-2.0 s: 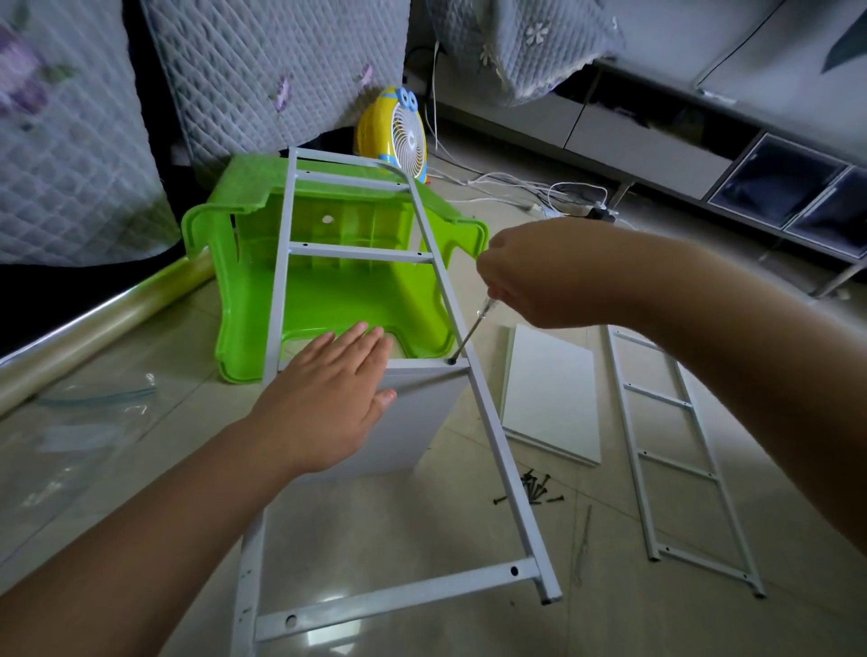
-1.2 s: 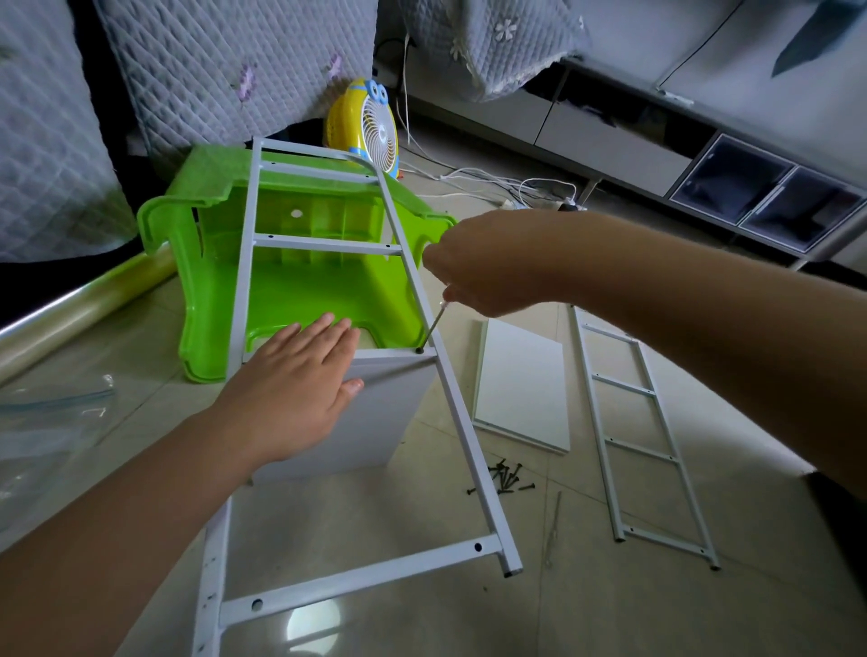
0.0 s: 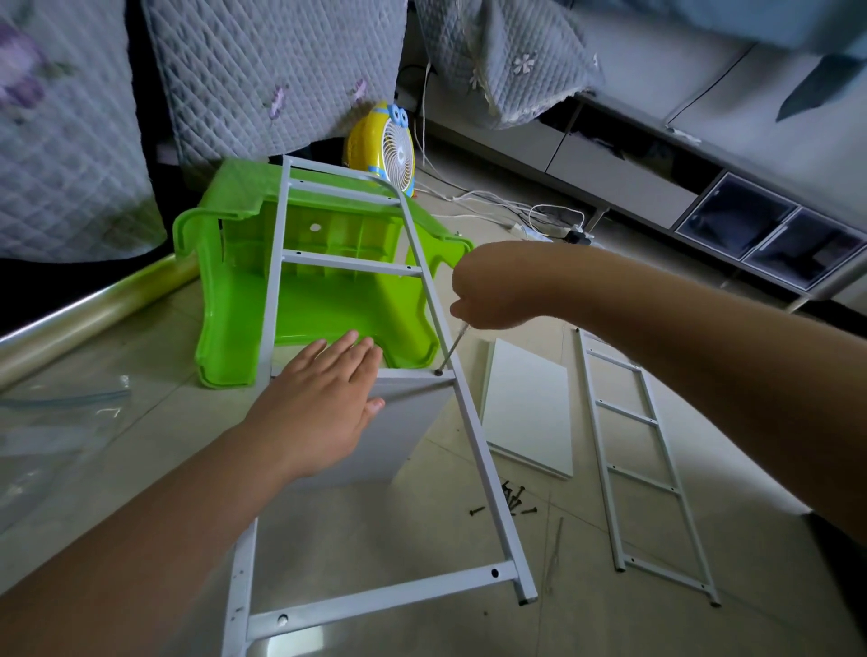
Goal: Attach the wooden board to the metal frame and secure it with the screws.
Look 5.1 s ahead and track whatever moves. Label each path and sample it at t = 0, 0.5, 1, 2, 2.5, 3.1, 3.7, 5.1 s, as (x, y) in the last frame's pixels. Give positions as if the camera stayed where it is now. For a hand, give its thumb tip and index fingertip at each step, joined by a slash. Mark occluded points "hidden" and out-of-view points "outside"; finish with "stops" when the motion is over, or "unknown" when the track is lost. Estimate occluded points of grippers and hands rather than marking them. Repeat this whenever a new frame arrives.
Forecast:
clear-handled screwdriver: (465, 326) (450, 323) (466, 332) (468, 336) (468, 345) (464, 339) (473, 348) (556, 540)
left hand: (383, 397)/(387, 328) (386, 380)/(391, 332) (384, 401)/(386, 347) (381, 404)/(380, 351) (383, 407)/(384, 353) (380, 406)/(382, 350) (381, 411)/(384, 350) (501, 404)/(474, 350)
right hand: (448, 301)/(470, 300) (423, 301)/(441, 285) (451, 299)/(472, 303) (469, 304)/(469, 300) (475, 303)/(499, 315) (459, 308)/(479, 307) (475, 318)/(474, 317) (569, 562)/(569, 559)

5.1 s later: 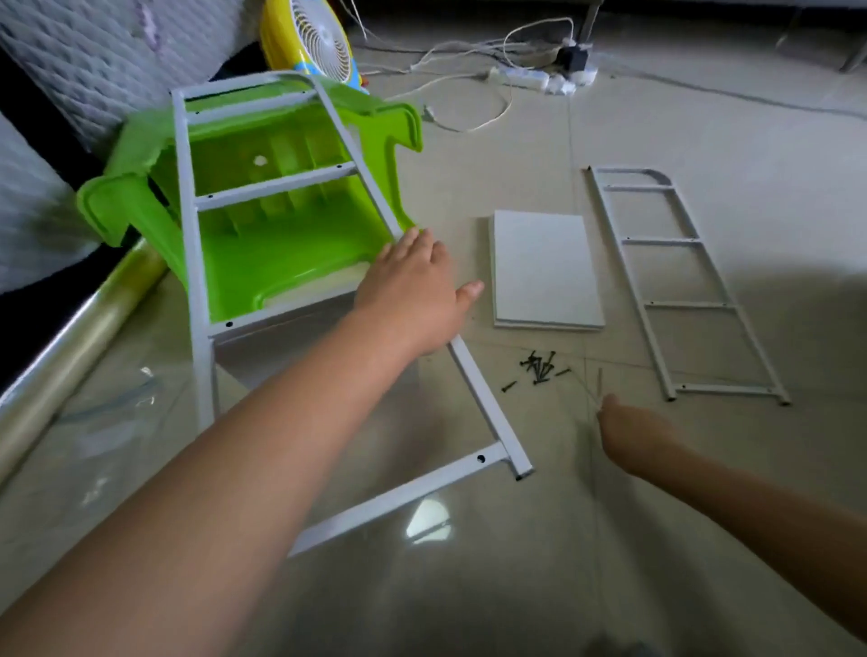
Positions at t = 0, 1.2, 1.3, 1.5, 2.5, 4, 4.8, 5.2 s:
black screw: (508, 386) hidden hidden hidden (289, 293) (221, 314) hidden hidden
left hand: (475, 277)/(436, 229) (464, 277)/(445, 228) (463, 276)/(443, 228) (463, 276)/(444, 229) (234, 324)/(246, 300) (228, 352)/(213, 282) stops
right hand: (606, 411)/(609, 408) (514, 391)/(504, 385) (514, 394)/(504, 389) (523, 358)/(512, 355) (288, 260)/(279, 261) (225, 286)/(226, 291) (241, 306)/(259, 312) (249, 331)/(269, 327)

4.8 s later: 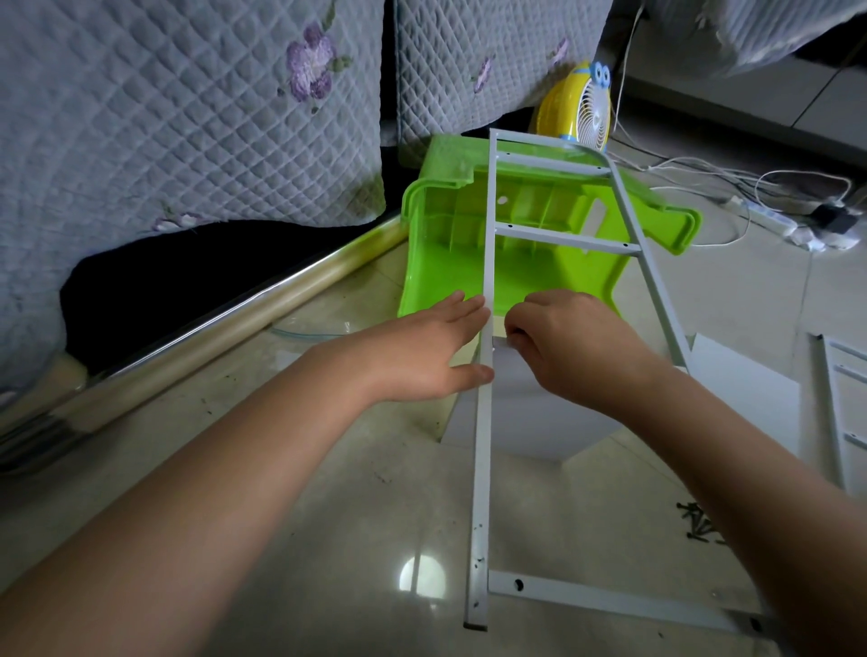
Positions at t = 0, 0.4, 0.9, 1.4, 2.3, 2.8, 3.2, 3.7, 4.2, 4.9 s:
clear-handled screwdriver: hidden hidden hidden hidden hidden (769, 630) (807, 521) (722, 284) (624, 284) (588, 293)
left hand: (493, 369)/(491, 299) (493, 367)/(491, 300) (492, 368)/(493, 299) (490, 369)/(490, 300) (741, 415)/(702, 343) (728, 415)/(705, 343) (742, 418)/(713, 344) (632, 350)/(618, 279) (497, 366)/(488, 292) (496, 367)/(495, 295)
right hand: (516, 333)/(523, 344) (513, 357)/(538, 363) (517, 327)/(498, 318) (500, 316)/(530, 333) (771, 614)/(769, 605) outside (804, 536)/(785, 530) (753, 284)/(747, 272) (667, 246)/(671, 263) (621, 253)/(619, 261)

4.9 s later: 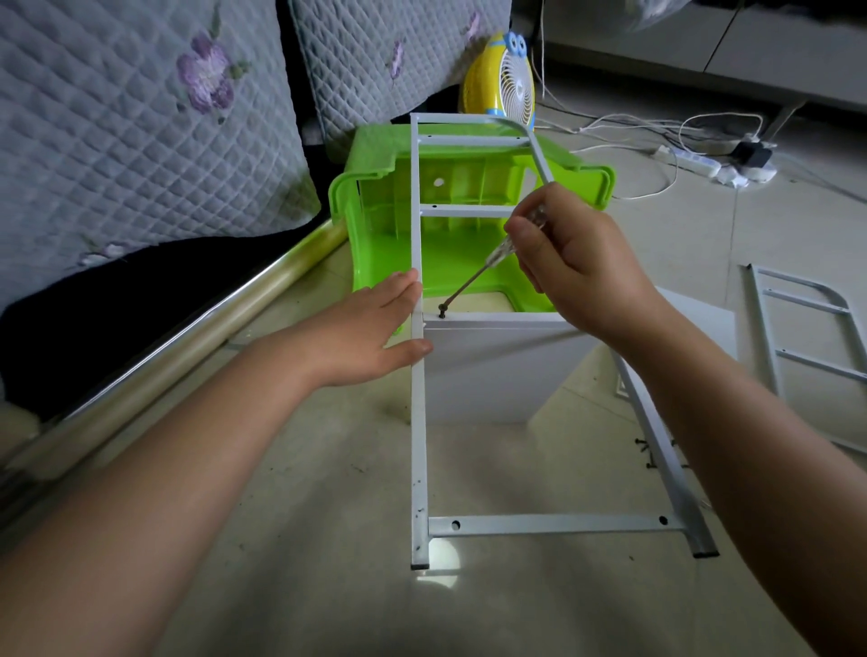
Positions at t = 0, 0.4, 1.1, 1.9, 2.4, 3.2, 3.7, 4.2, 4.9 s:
clear-handled screwdriver: (493, 259) (465, 256) (461, 252) (455, 254) (463, 256) stops
right hand: (507, 218)/(509, 226) (468, 203)/(465, 225) (452, 185)/(464, 196) (451, 205)/(450, 203) (446, 186)/(452, 178) (455, 196)/(472, 201) (437, 206)/(480, 228) (474, 219)/(464, 211) (442, 212)/(458, 206)

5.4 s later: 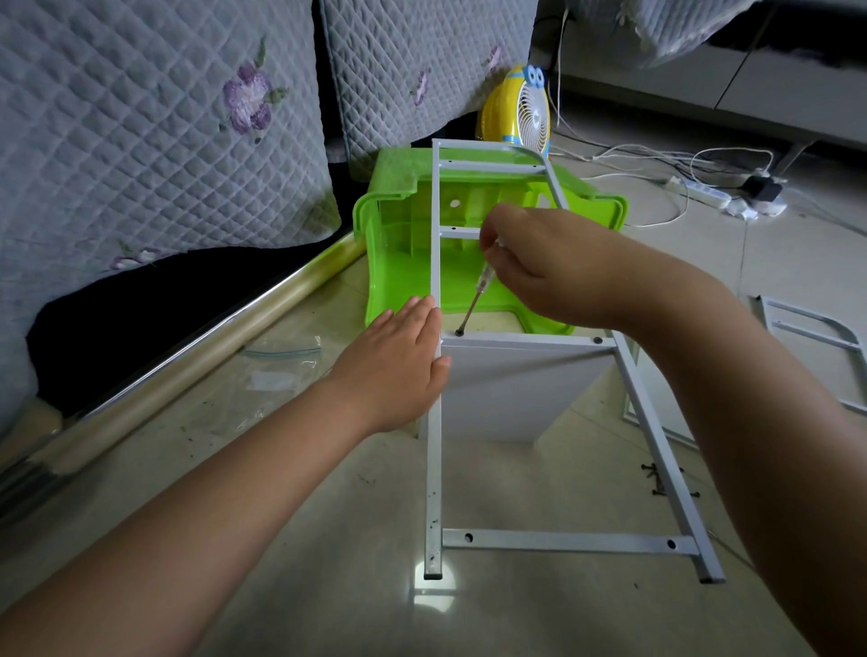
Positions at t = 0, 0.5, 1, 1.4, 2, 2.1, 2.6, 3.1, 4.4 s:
clear-handled screwdriver: (482, 284) (488, 276) (496, 282) (499, 282) (514, 285) (515, 286) (498, 279) (466, 272) (470, 261)
left hand: (442, 347)/(438, 293) (445, 343)/(436, 296) (444, 356)/(438, 299) (443, 348)/(437, 294) (448, 351)/(440, 296) (451, 355)/(442, 299) (446, 352)/(443, 292) (444, 349)/(419, 329) (442, 343)/(434, 281)
right hand: (475, 234)/(475, 231) (480, 218)/(502, 232) (488, 238)/(508, 244) (501, 239)/(499, 238) (517, 263)/(505, 258) (514, 261)/(506, 254) (489, 252)/(503, 257) (472, 251)/(515, 256) (467, 242)/(484, 249)

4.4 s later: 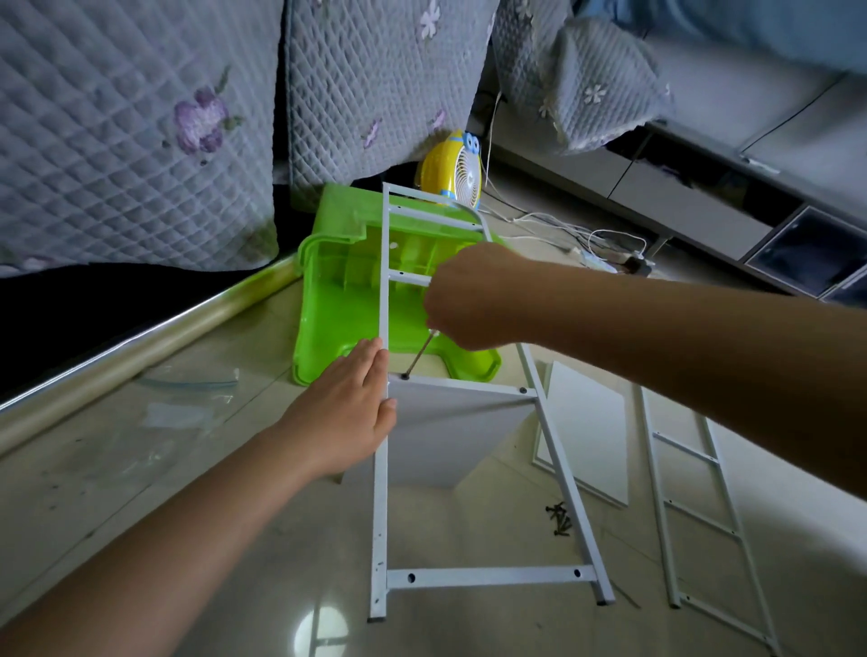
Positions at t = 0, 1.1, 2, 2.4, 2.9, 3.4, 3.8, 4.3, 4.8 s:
white ladder-shaped metal frame: (461, 386) (455, 375) (473, 382) (468, 382) (432, 376) (391, 367) (422, 415) (444, 446) (487, 474)
white wooden board: (442, 435) (442, 435) (442, 435) (442, 435) (428, 410) (486, 430) (523, 456) (552, 481) (639, 509)
clear-handled screwdriver: (432, 333) (588, 368) (605, 602) (604, 589) stops
black screw: (405, 377) hidden (347, 359) (347, 359) (347, 359) hidden hidden hidden hidden
left hand: (392, 401)/(379, 332) (412, 394)/(410, 335) (556, 426)/(542, 399) (562, 433)/(555, 388) (512, 370)/(493, 362) (442, 366)/(423, 379) (448, 428)/(399, 338) (437, 510)/(453, 490) (549, 497)/(528, 490)
right hand: (424, 309)/(436, 313) (593, 372)/(615, 401) (611, 599)/(609, 600) (602, 586)/(606, 581) (555, 453)/(557, 440) (545, 446)/(552, 446) (599, 465)/(594, 467) (618, 504)/(620, 476) (698, 511)/(691, 503)

